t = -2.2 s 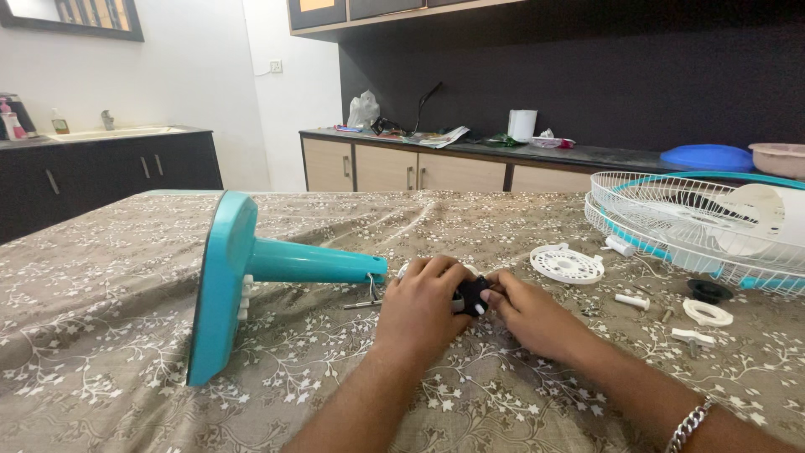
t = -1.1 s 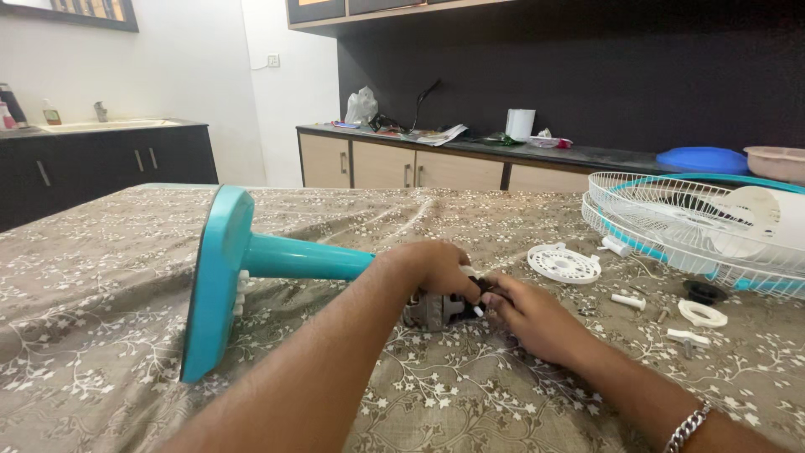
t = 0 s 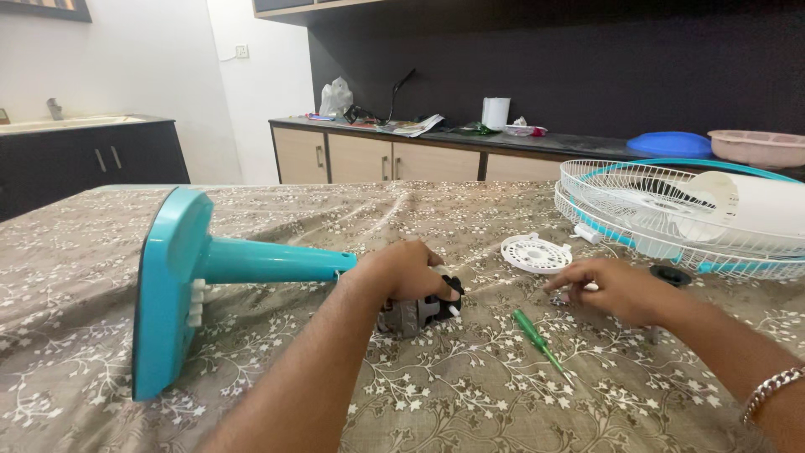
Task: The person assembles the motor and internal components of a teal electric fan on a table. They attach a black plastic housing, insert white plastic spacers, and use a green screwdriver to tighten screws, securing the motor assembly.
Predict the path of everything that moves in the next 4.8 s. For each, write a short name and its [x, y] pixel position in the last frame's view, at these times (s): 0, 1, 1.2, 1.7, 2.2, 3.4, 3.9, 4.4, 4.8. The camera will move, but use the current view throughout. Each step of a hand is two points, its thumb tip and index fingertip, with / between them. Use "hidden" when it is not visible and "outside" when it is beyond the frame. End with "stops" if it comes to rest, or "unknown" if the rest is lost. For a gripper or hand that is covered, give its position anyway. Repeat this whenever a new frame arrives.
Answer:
small metal screw: hidden hidden [503, 262] [465, 286] [463, 281] stops
left hand: [452, 303]/[434, 265] [453, 299]/[438, 265] [453, 300]/[437, 266] [457, 297]/[452, 252] [453, 291]/[451, 275] [463, 295]/[462, 274] [461, 294]/[457, 280] [448, 294]/[458, 261] [445, 289]/[459, 261]
right hand: [565, 302]/[544, 293] [549, 284]/[542, 285] [516, 268]/[503, 266] [474, 289]/[468, 283] [474, 284]/[465, 281] [467, 283]/[475, 285] [468, 285]/[475, 288] [463, 291]/[470, 289] [460, 292]/[468, 285]

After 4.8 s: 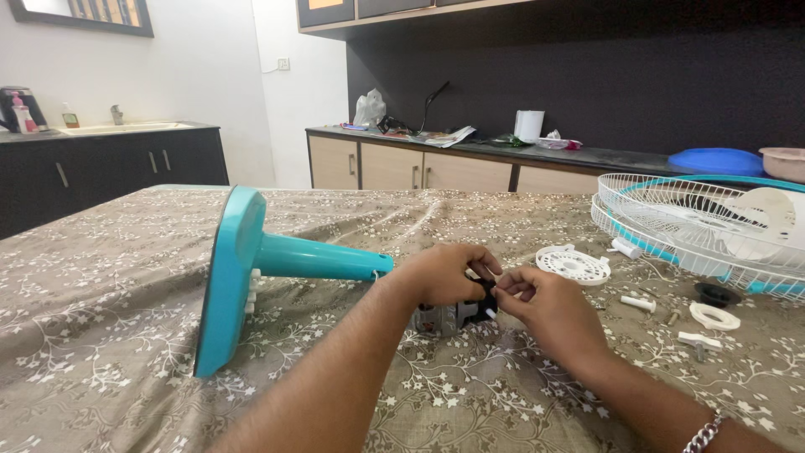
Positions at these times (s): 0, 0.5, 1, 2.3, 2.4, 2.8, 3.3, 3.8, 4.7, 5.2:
small metal screw: hidden hidden hidden [587, 307] [587, 307] [587, 303] [574, 276] [499, 295] [496, 289] hidden
left hand: [479, 295]/[493, 269] [484, 296]/[496, 272] [482, 296]/[491, 269] [484, 302]/[490, 285] [485, 302]/[490, 284] [485, 303]/[490, 285] [484, 302]/[492, 284] [481, 303]/[493, 282] [483, 305]/[491, 281] [486, 307]/[499, 280]
right hand: [494, 298]/[502, 292] [497, 304]/[503, 300] [499, 301]/[502, 286] [597, 314]/[594, 308] [596, 312]/[594, 306] [591, 306]/[595, 306] [574, 278]/[577, 281] [506, 299]/[500, 294] [503, 292]/[499, 290] [525, 273]/[532, 282]

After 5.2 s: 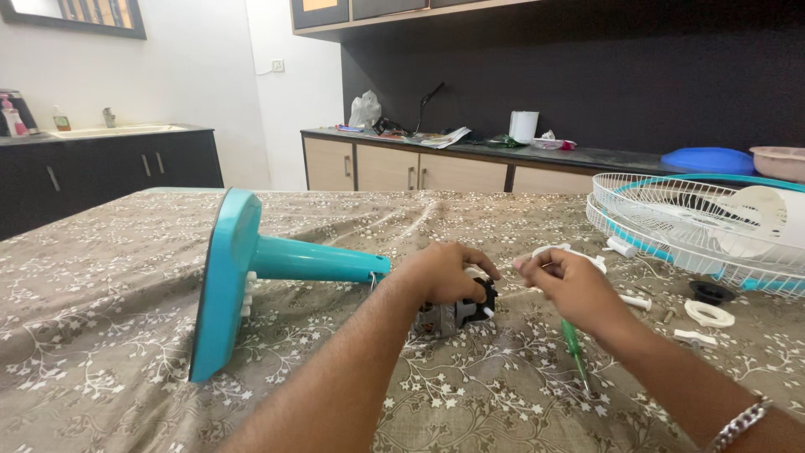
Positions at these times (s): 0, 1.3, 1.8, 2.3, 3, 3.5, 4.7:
green screwdriver: [576, 351] [531, 276] [533, 308] [534, 312] [512, 288] hidden hidden
right hand: [521, 271]/[528, 280] [535, 282]/[526, 276] [524, 317]/[533, 309] [523, 325]/[529, 310] [528, 314]/[520, 291] [525, 332]/[506, 318] [521, 330]/[507, 296]

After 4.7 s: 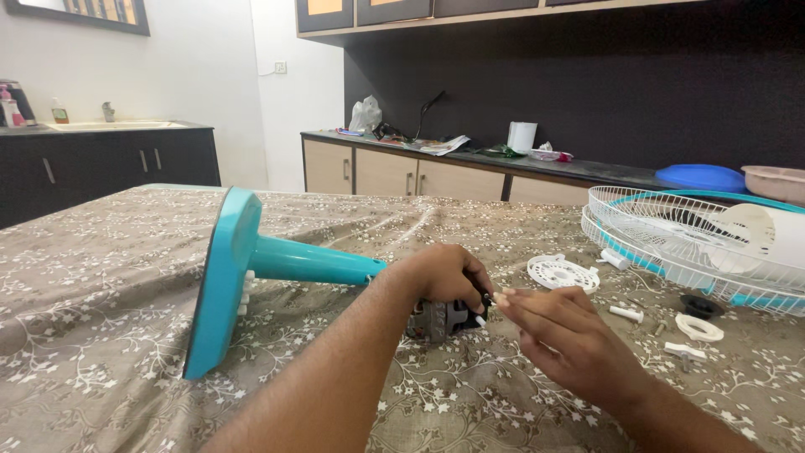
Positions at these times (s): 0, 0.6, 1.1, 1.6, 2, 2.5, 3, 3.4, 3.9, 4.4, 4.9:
green screwdriver: hidden [505, 305] [523, 305] [502, 302] [510, 308] [519, 316] [530, 312] [505, 310] [493, 304] [501, 308] [489, 289]
left hand: [476, 313]/[487, 294] [475, 313]/[486, 296] [475, 313]/[487, 297] [474, 311]/[484, 295] [474, 312]/[481, 295] [475, 314]/[484, 296] [474, 311]/[483, 293] [473, 311]/[484, 295] [474, 309]/[480, 292] [469, 300]/[475, 286] [470, 299]/[471, 284]
right hand: [515, 339]/[503, 305] [511, 337]/[502, 297] [516, 331]/[505, 315] [518, 331]/[504, 313] [511, 329]/[488, 311] [500, 327]/[510, 315] [511, 320]/[526, 304] [512, 314]/[520, 329] [500, 303]/[512, 323] [502, 300]/[493, 316] [493, 292]/[499, 297]

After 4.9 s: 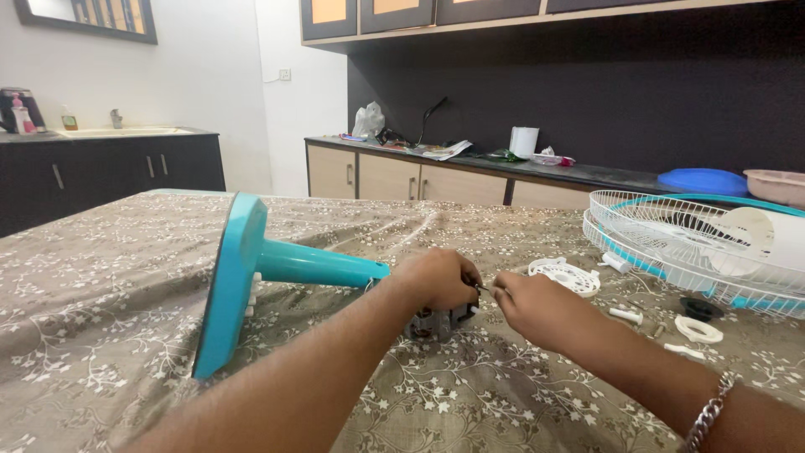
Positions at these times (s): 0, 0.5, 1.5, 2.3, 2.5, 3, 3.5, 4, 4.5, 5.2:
grey fan motor with black plastic housing: [440, 316] [441, 317] [438, 314] [432, 305] [432, 305] [433, 305] [442, 306] [439, 306] [421, 313] [416, 306]
green screwdriver: [491, 289] [485, 292] [530, 315] [567, 338] [583, 361] stops
left hand: [472, 299]/[473, 285] [469, 295]/[474, 284] [467, 296]/[475, 285] [406, 229]/[400, 226] [342, 249]/[336, 254] [385, 320]/[382, 310] [401, 328]/[394, 328] [389, 307]/[383, 313] [372, 288]/[371, 291] [357, 280]/[363, 283]
right hand: [494, 293]/[501, 297] [493, 296]/[503, 309] [491, 289]/[509, 292] [554, 349]/[559, 329] [532, 325]/[541, 309] [476, 305]/[470, 288] [489, 301]/[484, 294] [476, 304]/[482, 299] [456, 342]/[456, 304] [452, 341]/[455, 305]

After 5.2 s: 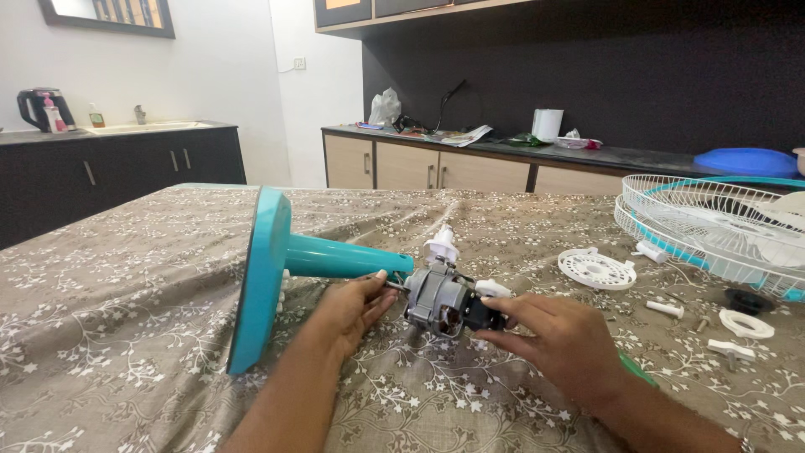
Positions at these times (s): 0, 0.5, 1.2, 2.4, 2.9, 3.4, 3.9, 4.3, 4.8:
grey fan motor with black plastic housing: [444, 302] [474, 291] [468, 304] [474, 297] [461, 299] [461, 296] [462, 300] [453, 293] [399, 264]
left hand: [382, 275]/[388, 278] [395, 280]/[406, 274] [404, 284]/[403, 296] [424, 297]/[426, 303] [388, 273]/[389, 283] [465, 327]/[439, 255] [471, 338]/[475, 264] [465, 332]/[463, 265] [426, 291]/[392, 235]
right hand: [483, 339]/[485, 301] [515, 306]/[511, 284] [508, 309]/[510, 287] [516, 302]/[513, 301] [515, 291]/[517, 301] [505, 276]/[495, 296] [502, 276]/[491, 293] [510, 278]/[500, 283] [476, 251]/[467, 275]

